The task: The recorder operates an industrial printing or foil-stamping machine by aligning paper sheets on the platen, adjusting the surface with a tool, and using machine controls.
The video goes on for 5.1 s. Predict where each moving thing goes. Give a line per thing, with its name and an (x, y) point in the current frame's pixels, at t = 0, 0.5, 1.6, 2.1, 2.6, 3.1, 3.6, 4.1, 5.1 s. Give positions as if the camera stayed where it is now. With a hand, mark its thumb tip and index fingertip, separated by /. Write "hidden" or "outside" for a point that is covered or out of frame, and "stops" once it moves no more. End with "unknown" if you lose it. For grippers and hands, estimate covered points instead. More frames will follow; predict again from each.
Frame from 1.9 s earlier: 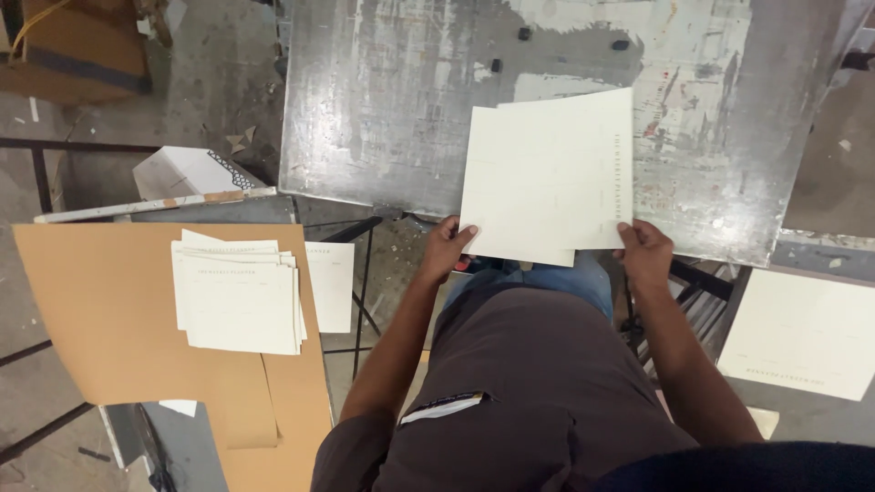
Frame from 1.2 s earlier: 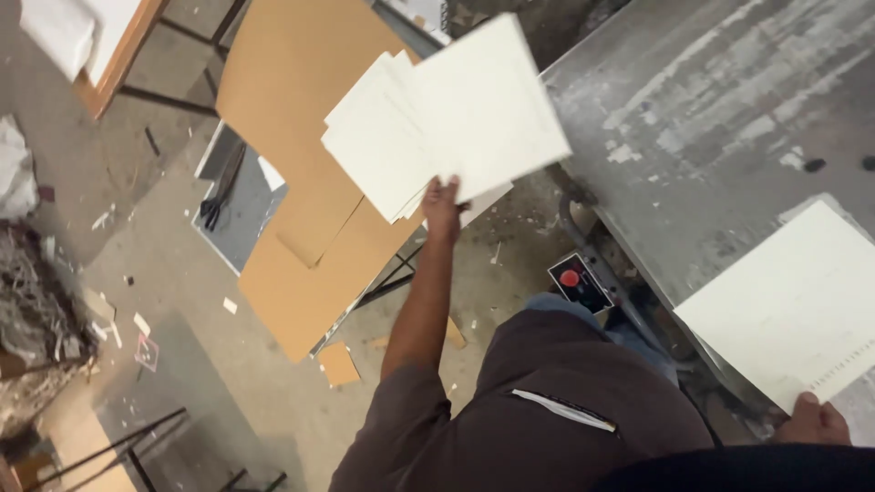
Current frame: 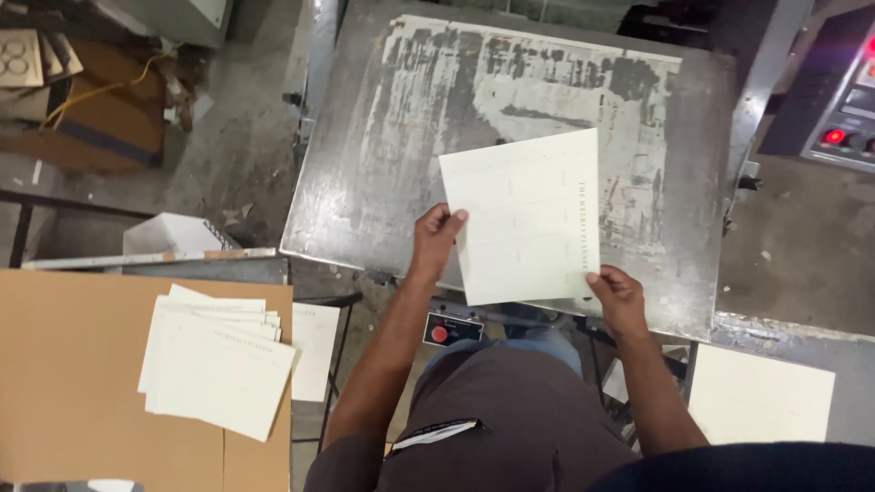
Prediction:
cream printed planner sheet: (525, 219) (542, 217) (497, 221) (523, 253) (527, 255) (525, 254) (526, 256) (527, 257) (537, 255)
left hand: (466, 216)/(467, 213) (474, 218)/(479, 219) (460, 260)/(494, 205) (502, 264)/(517, 225) (518, 268)/(522, 232) (515, 250)/(515, 227) (514, 248)/(514, 228) (515, 251)/(517, 231) (507, 242)/(510, 216)
right hand: (593, 273)/(589, 267) (603, 229)/(597, 223) (523, 270)/(523, 258) (534, 242)/(536, 235) (539, 238)/(543, 227) (541, 238)/(543, 229) (542, 239)/(544, 231) (543, 240)/(546, 234) (553, 237)/(555, 233)

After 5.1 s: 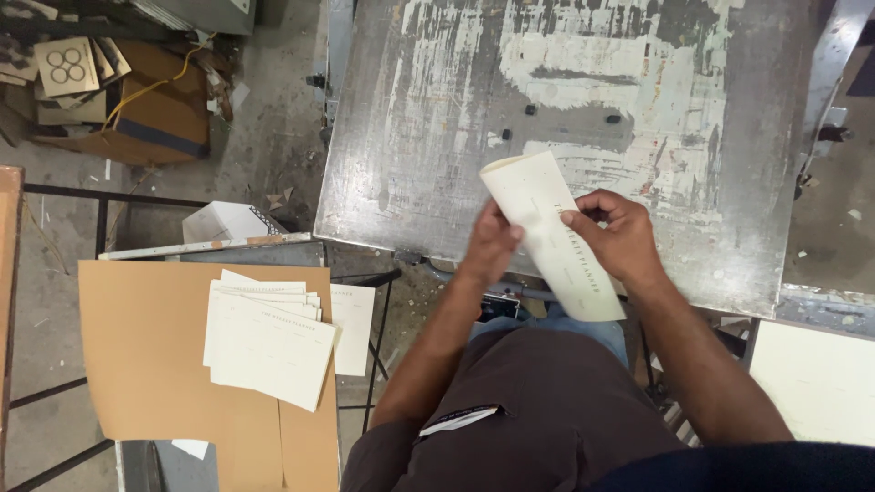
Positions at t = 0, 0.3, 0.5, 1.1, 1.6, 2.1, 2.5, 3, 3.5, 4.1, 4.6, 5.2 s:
cream printed planner sheet: (552, 235) (583, 243) (590, 240) (590, 234) (600, 226) (614, 142) (617, 157) (609, 226) (610, 224) (591, 210) (565, 173) (567, 187)
left hand: (519, 223)/(523, 195) (514, 210)/(510, 172) (529, 208)/(524, 210) (533, 207)/(529, 207) (528, 199)/(528, 203) (513, 208)/(513, 194) (507, 231)/(515, 223) (525, 205)/(520, 207) (523, 193)/(522, 200) (525, 197)/(521, 200) (495, 171)/(497, 178) (489, 170)/(507, 162)
right hand: (568, 216)/(571, 212) (583, 222)/(585, 211) (586, 222)/(586, 210) (573, 209)/(575, 192) (575, 194)/(578, 183) (564, 201)/(574, 191) (578, 216)/(576, 219) (571, 195)/(579, 188) (565, 193)/(570, 176) (564, 194)/(563, 170) (576, 218)/(586, 198) (569, 233)/(578, 215)

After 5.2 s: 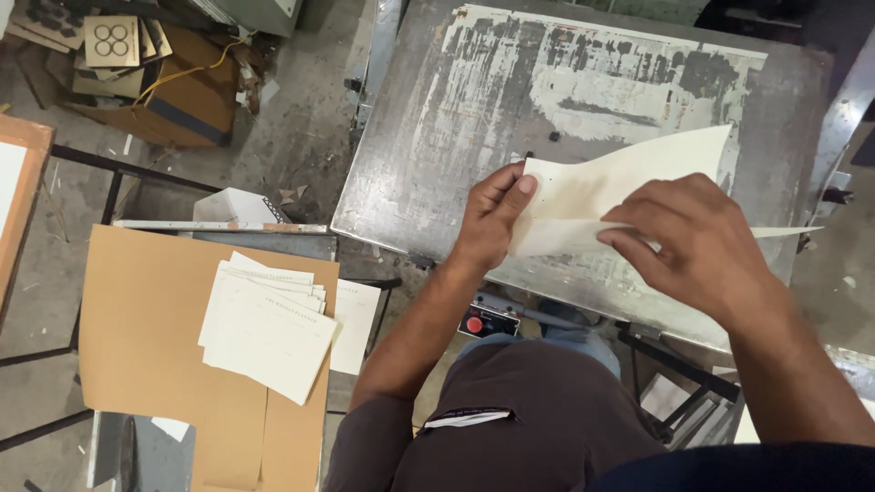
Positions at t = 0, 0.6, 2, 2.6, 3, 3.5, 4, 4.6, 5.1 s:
cream printed planner sheet: (602, 202) (594, 209) (564, 171) (572, 176) (562, 229) (560, 256) (561, 256) (561, 250) (560, 245)
left hand: (528, 180)/(545, 175) (542, 194)/(560, 189) (526, 177)/(527, 163) (567, 205)/(552, 157) (558, 194)/(561, 148) (567, 230)/(595, 163) (576, 240)/(595, 174) (567, 229)/(562, 228) (562, 219)/(556, 223)
right hand: (602, 243)/(612, 228) (610, 199)/(618, 181) (589, 199)/(604, 190) (553, 222)/(577, 209) (603, 200)/(626, 176) (603, 212)/(614, 194) (604, 214)/(610, 209) (611, 203)/(615, 202) (609, 198)/(614, 200)

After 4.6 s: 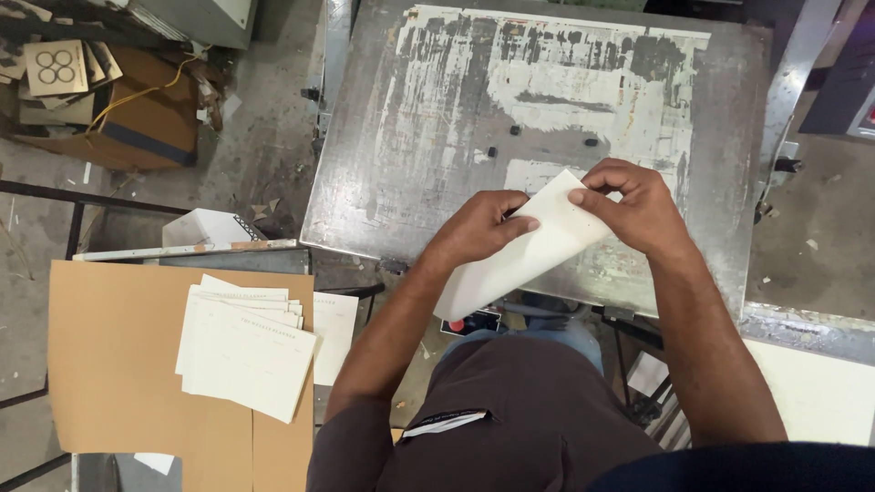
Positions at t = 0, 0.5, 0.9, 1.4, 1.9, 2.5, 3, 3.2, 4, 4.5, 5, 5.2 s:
cream printed planner sheet: (530, 246) (529, 241) (532, 239) (533, 239) (530, 243) (529, 242) (533, 238) (533, 239) (538, 238) (537, 252) (587, 255) (595, 270)
left hand: (535, 225)/(530, 224) (529, 215)/(524, 219) (530, 215)/(525, 212) (530, 215)/(524, 213) (529, 215)/(524, 216) (530, 214)/(524, 222) (530, 214)/(523, 213) (530, 215)/(523, 215) (535, 226)/(558, 187) (534, 223)/(548, 180) (575, 228)/(577, 184) (582, 242)/(579, 200)
right hand: (574, 196)/(578, 193) (572, 190)/(577, 192) (572, 196)/(577, 191) (575, 194)/(577, 191) (573, 188)/(577, 188) (573, 187)/(577, 186) (575, 193)/(578, 189) (574, 195)/(578, 191) (582, 192)/(585, 192) (576, 178)/(581, 180) (602, 170)/(602, 168) (604, 182)/(601, 180)

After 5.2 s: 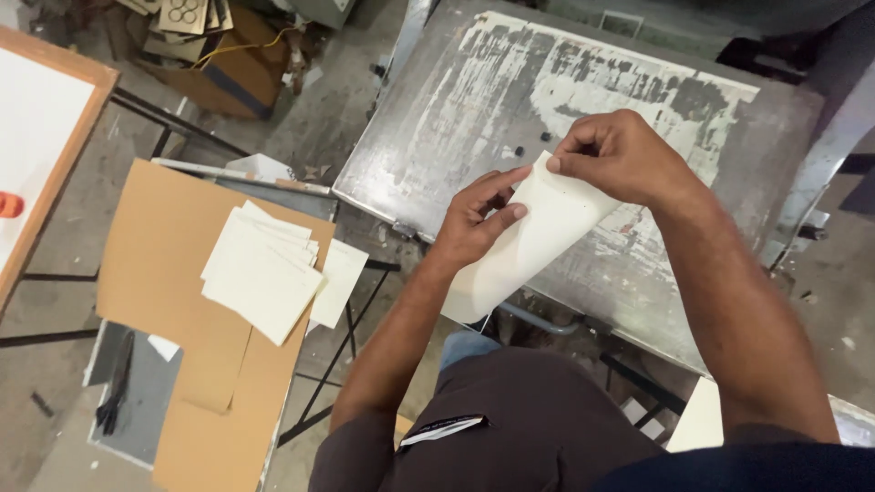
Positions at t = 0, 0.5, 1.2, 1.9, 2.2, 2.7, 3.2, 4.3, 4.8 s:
cream printed planner sheet: (528, 241) (506, 241) (476, 237) (470, 200) (477, 203) (488, 207) (506, 218) (505, 242) (505, 245)
left hand: (523, 212)/(528, 172) (497, 213)/(498, 171) (478, 220)/(485, 166) (482, 219)/(490, 185) (479, 231)/(505, 208) (482, 223)/(512, 200) (483, 211)/(519, 188) (506, 218)/(512, 165) (503, 219)/(511, 183)
right hand: (553, 161)/(555, 163) (526, 165)/(530, 164) (507, 177)/(510, 177) (528, 193)/(525, 180) (537, 205)/(536, 191) (532, 205)/(536, 195) (535, 194)/(541, 190) (544, 166)/(547, 167) (531, 164)/(535, 165)

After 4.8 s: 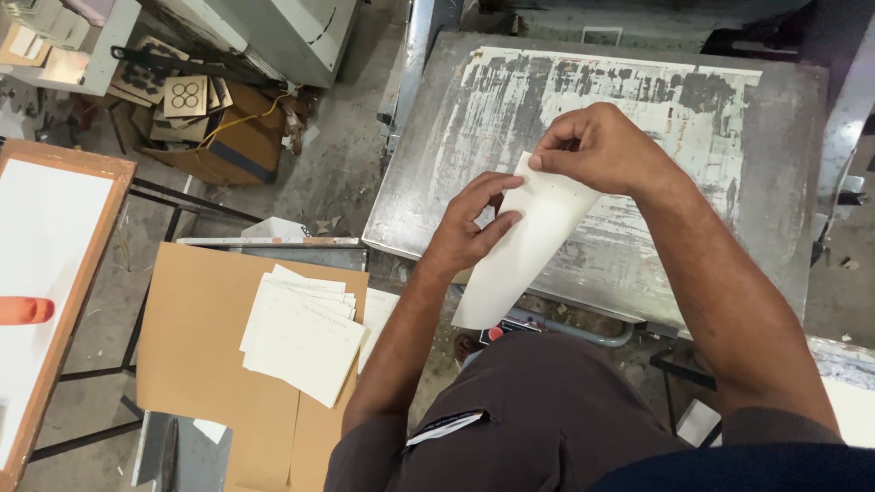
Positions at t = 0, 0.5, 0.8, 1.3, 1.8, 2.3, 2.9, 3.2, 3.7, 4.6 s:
cream printed planner sheet: (526, 243) (525, 243) (524, 242) (520, 242) (516, 246) (510, 246) (477, 229) (421, 245) (306, 337) (276, 317)
left hand: (519, 219)/(521, 181) (518, 220)/(520, 180) (515, 220)/(515, 185) (511, 219)/(503, 191) (508, 222)/(503, 195) (502, 222)/(497, 194) (461, 282)/(457, 248) (391, 294)/(390, 292) (301, 374)/(301, 381) (343, 339)/(299, 332)
right hand: (536, 161)/(539, 161) (534, 162)/(537, 163) (532, 163)/(536, 162) (527, 166)/(532, 165) (524, 166)/(527, 167) (519, 169)/(522, 170) (489, 179)/(492, 177) (461, 202)/(456, 180) (488, 267)/(485, 255) (495, 292)/(496, 282)

